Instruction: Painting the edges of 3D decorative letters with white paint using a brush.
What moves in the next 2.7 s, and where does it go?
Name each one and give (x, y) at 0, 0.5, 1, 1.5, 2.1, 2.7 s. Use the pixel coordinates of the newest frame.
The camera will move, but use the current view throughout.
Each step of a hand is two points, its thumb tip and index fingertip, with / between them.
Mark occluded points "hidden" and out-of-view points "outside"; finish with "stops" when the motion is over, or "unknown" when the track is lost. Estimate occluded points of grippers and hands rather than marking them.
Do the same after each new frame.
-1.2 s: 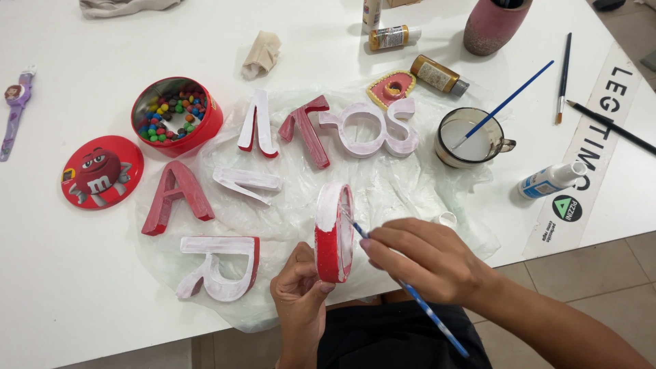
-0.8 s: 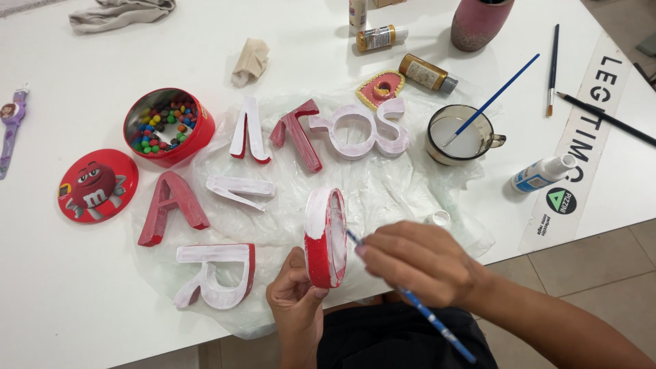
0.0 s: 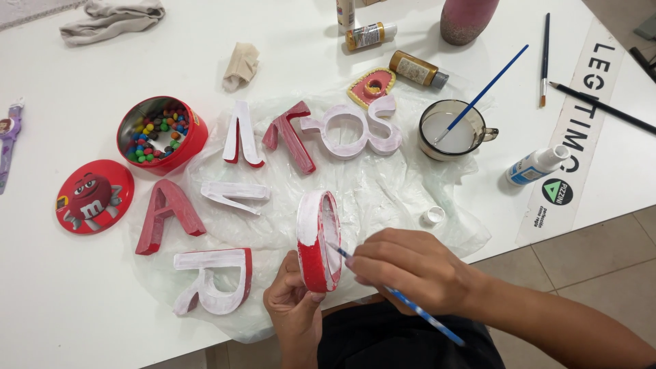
paint-speckled blue paintbrush: (395, 293) (402, 295) (411, 289) (408, 263) (425, 244) (382, 291)
right hand: (359, 268)/(355, 259) (365, 269)/(360, 260) (369, 266)/(363, 263) (367, 256)/(362, 247) (381, 240)/(371, 233) (362, 268)/(363, 264)

